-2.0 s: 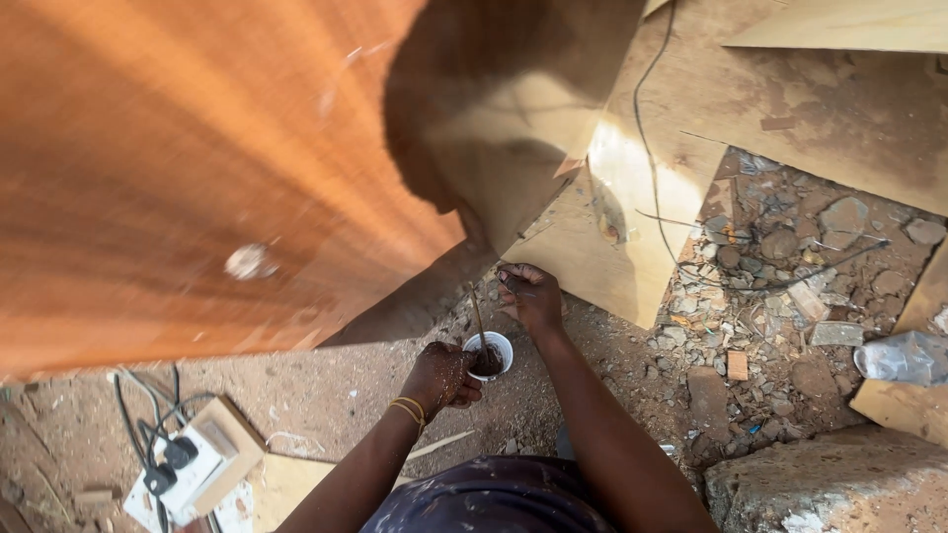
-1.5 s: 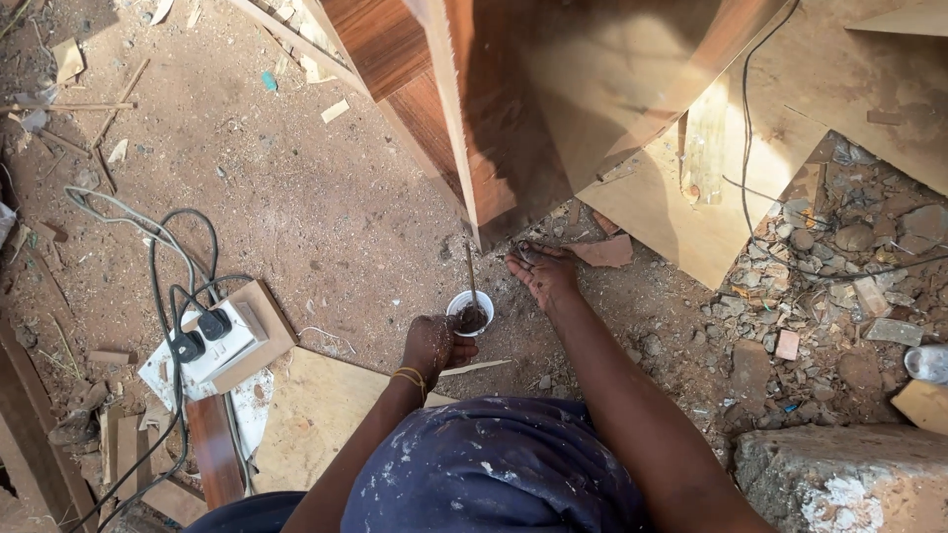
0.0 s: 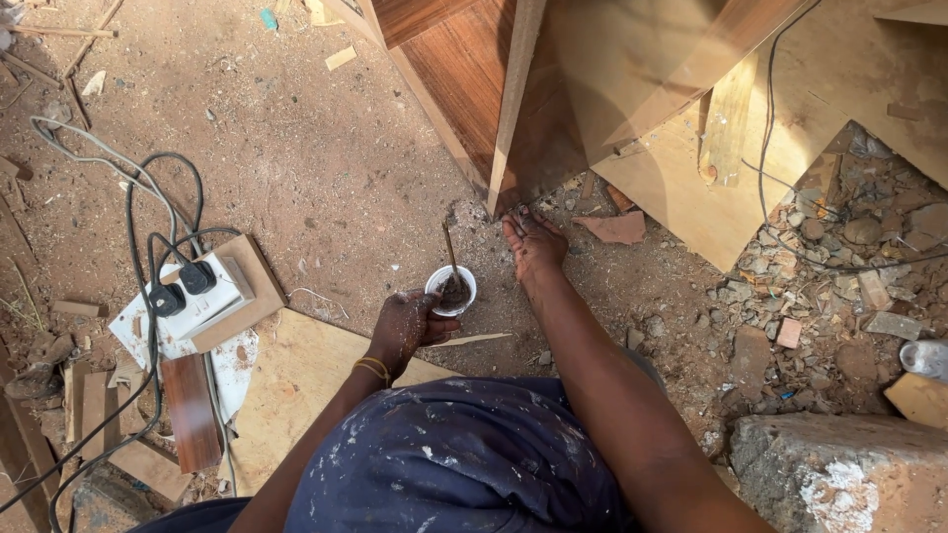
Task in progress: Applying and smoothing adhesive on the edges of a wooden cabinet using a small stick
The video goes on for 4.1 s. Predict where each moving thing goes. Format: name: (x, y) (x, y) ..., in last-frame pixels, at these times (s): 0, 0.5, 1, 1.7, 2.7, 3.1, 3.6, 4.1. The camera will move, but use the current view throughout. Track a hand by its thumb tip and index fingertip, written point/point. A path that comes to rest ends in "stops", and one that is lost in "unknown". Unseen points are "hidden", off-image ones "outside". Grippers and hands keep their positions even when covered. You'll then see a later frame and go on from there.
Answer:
small white plastic cup: (452, 290) (449, 291) (451, 286) (484, 261) (506, 243) (500, 248) (513, 273) (513, 274)
thin wooden stick: (450, 255) (450, 256) (450, 250) (482, 228) hidden hidden (530, 307) (538, 296)
left hand: (440, 295)/(445, 299) (438, 295)/(444, 302) (443, 290)/(447, 294) (475, 270)/(480, 274) (495, 223)/(505, 220) (487, 228)/(496, 230) (496, 257)/(511, 259) (483, 256)/(492, 259)
right hand: (522, 213)/(522, 210) (522, 210)/(523, 210) (505, 219)/(501, 219) (513, 237)/(516, 237) (505, 239)/(495, 228) (500, 254)/(498, 252) (521, 294)/(523, 295) (532, 261)/(536, 258)

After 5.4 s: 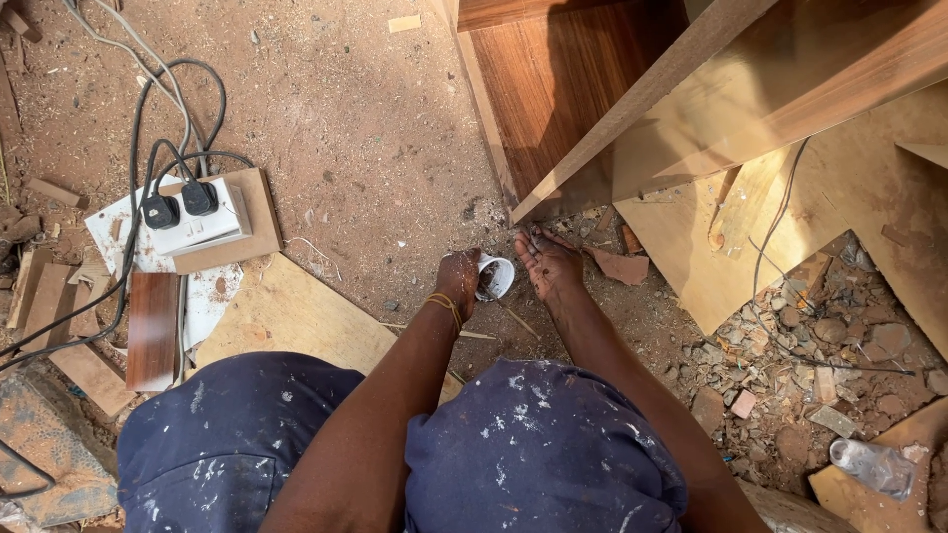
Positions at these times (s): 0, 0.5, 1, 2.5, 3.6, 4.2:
small white plastic cup: (495, 277) (491, 276) (487, 279) stops
left hand: (480, 258)/(490, 257) (480, 257)/(484, 259) (479, 261)/(484, 263) (467, 260)/(474, 263) (460, 260)/(466, 266) (460, 267)/(468, 269)
right hand: (535, 233)/(532, 229) (531, 224)/(529, 226) (510, 246)/(523, 229) (518, 233)/(517, 235) (512, 248)/(507, 236) (525, 236)/(524, 237)

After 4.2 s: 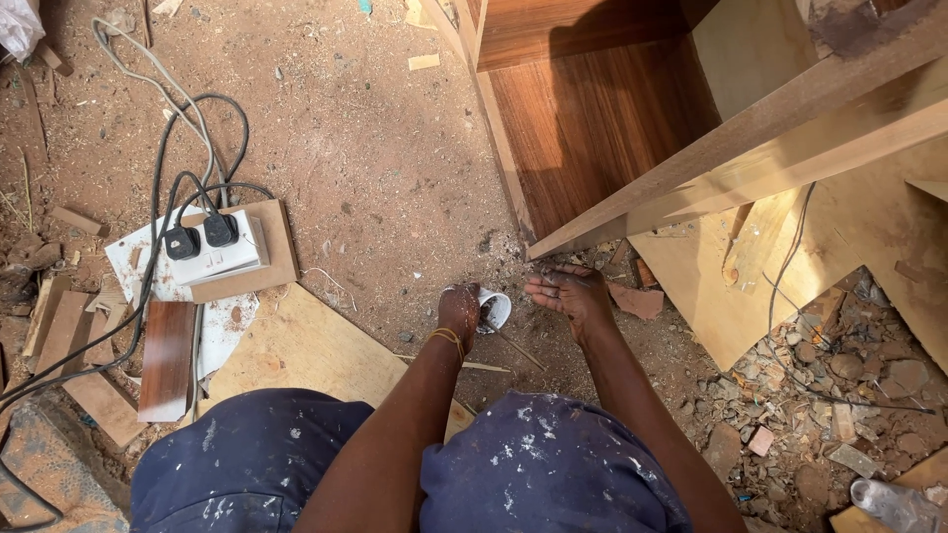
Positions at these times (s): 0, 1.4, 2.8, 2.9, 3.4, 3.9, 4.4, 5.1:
small white plastic cup: (493, 309) (493, 264) (512, 225) stops
thin wooden stick: (517, 346) (504, 285) (526, 283) (525, 287) (522, 284) (527, 272) (518, 253) (516, 245)
left hand: (474, 296)/(481, 297) (479, 240)/(489, 255) (502, 196)/(512, 212) (505, 198)/(514, 215) (500, 207)/(511, 219) (500, 203)/(502, 214) (493, 199)/(509, 213) (503, 204)/(518, 219)
right hand: (543, 270)/(541, 269) (514, 295)/(501, 291) (498, 256)/(502, 265) (505, 258)/(502, 262) (501, 264)/(500, 265) (504, 272)/(506, 271) (479, 251)/(493, 251) (483, 252)/(492, 268)

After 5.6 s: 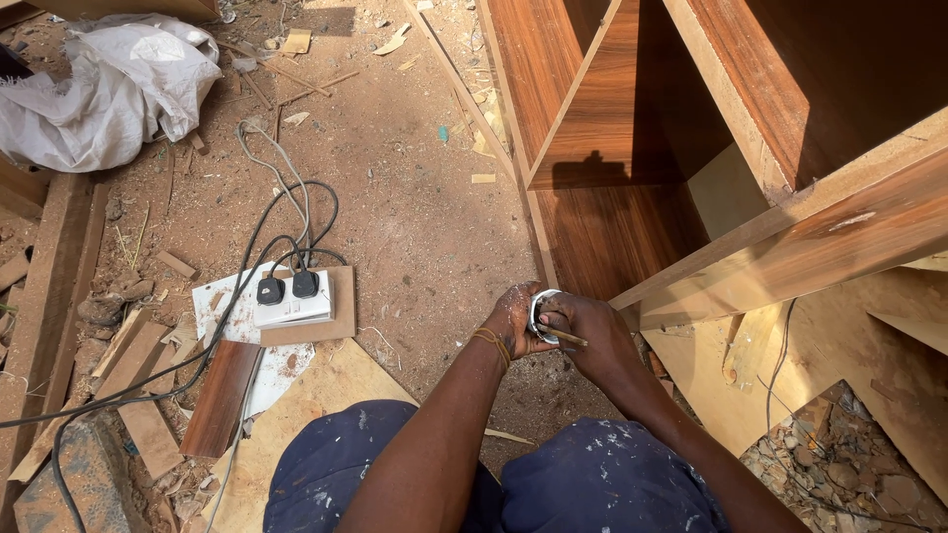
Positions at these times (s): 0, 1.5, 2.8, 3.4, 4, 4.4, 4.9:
small white plastic cup: (547, 315) (457, 254) (497, 241) (504, 241) (500, 250) (506, 247) (493, 238)
thin wooden stick: (561, 335) (481, 272) (510, 256) (520, 254) (514, 264) (521, 261) (506, 250)
left hand: (534, 289)/(555, 309) (452, 226)/(448, 240) (487, 212)/(484, 237) (495, 209)/(490, 236) (490, 221)/(486, 248) (497, 218)/(493, 243) (482, 209)/(479, 235)
right hand: (545, 310)/(547, 327) (446, 244)/(447, 237) (533, 195)/(529, 196) (536, 224)/(540, 215) (537, 214)/(530, 201) (534, 218)/(538, 207) (537, 204)/(530, 201)

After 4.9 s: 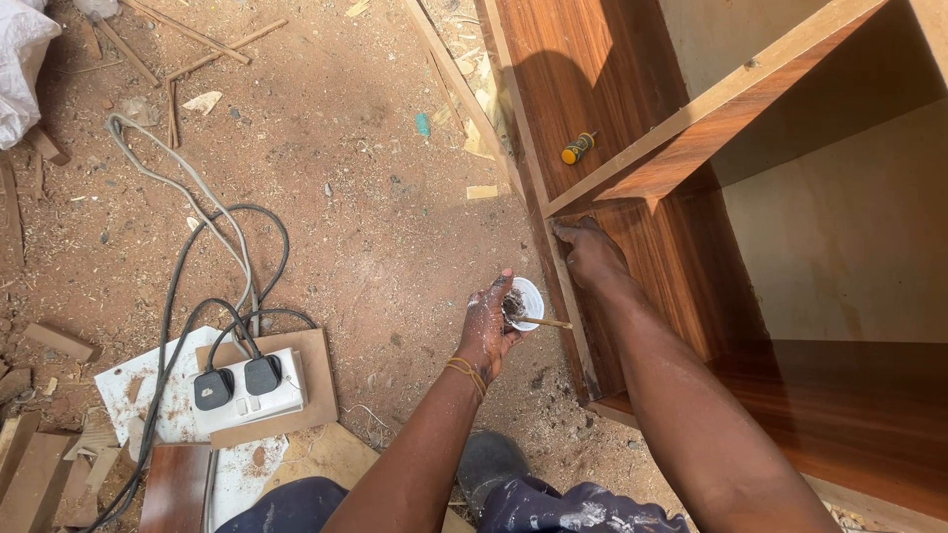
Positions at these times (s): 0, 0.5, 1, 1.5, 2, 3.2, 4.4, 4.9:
small white plastic cup: (523, 303) (530, 297) (543, 304) (532, 304) (531, 326) (540, 336) (535, 335) (545, 356)
thin wooden stick: (541, 321) (547, 315) (557, 323) (541, 345) (546, 379) (566, 379) (563, 379) (567, 402)
left hand: (510, 272)/(499, 291) (518, 264)/(509, 285) (533, 271)/(523, 289) (515, 275)/(514, 279) (555, 304)/(530, 300) (559, 304)/(521, 306) (552, 309)/(521, 302) (561, 334)/(526, 324)
right hand: (573, 249)/(560, 237) (576, 282)/(572, 271) (591, 339)/(572, 340) (548, 330)/(535, 319) (542, 351)/(535, 351) (581, 286)/(580, 276) (578, 328)/(577, 319) (593, 352)/(582, 347)

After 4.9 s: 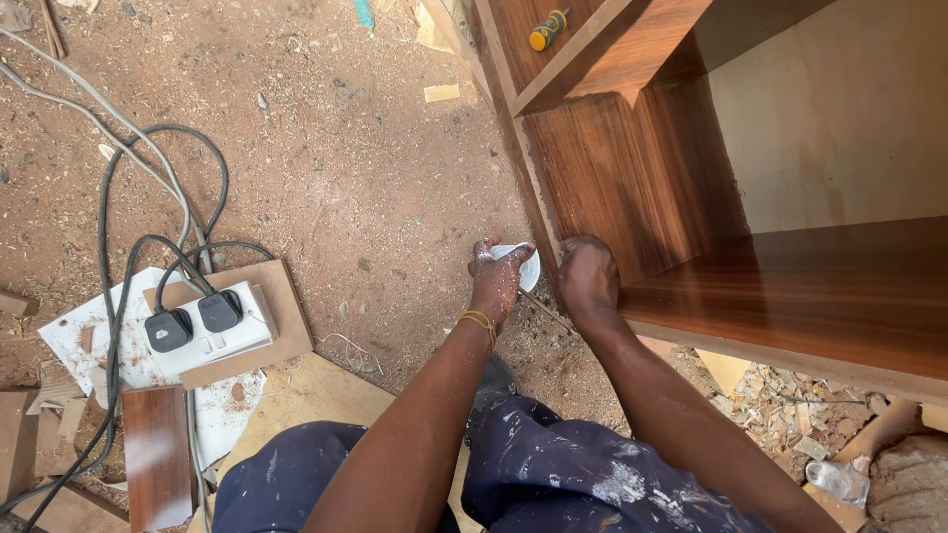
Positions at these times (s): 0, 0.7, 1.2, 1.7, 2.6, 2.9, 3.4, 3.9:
small white plastic cup: (520, 266) (525, 278) (535, 291) (531, 296) (529, 284) (527, 288) (527, 292) (511, 285)
thin wooden stick: (545, 311) (555, 325) (569, 338) (561, 341) (565, 325) (565, 328) (543, 325) (534, 311)
left hand: (536, 241)/(499, 236) (542, 257)/(505, 247) (557, 273)/(516, 264) (549, 277)/(511, 269) (547, 266)/(509, 260) (548, 266)/(507, 259) (546, 271)/(506, 262) (532, 262)/(491, 253)
right hand: (570, 260)/(560, 257) (565, 268)/(576, 243) (585, 300)/(573, 300) (581, 260)/(563, 255) (592, 285)/(591, 290) (579, 272)/(565, 275) (567, 314)/(572, 312) (572, 301)/(571, 307)

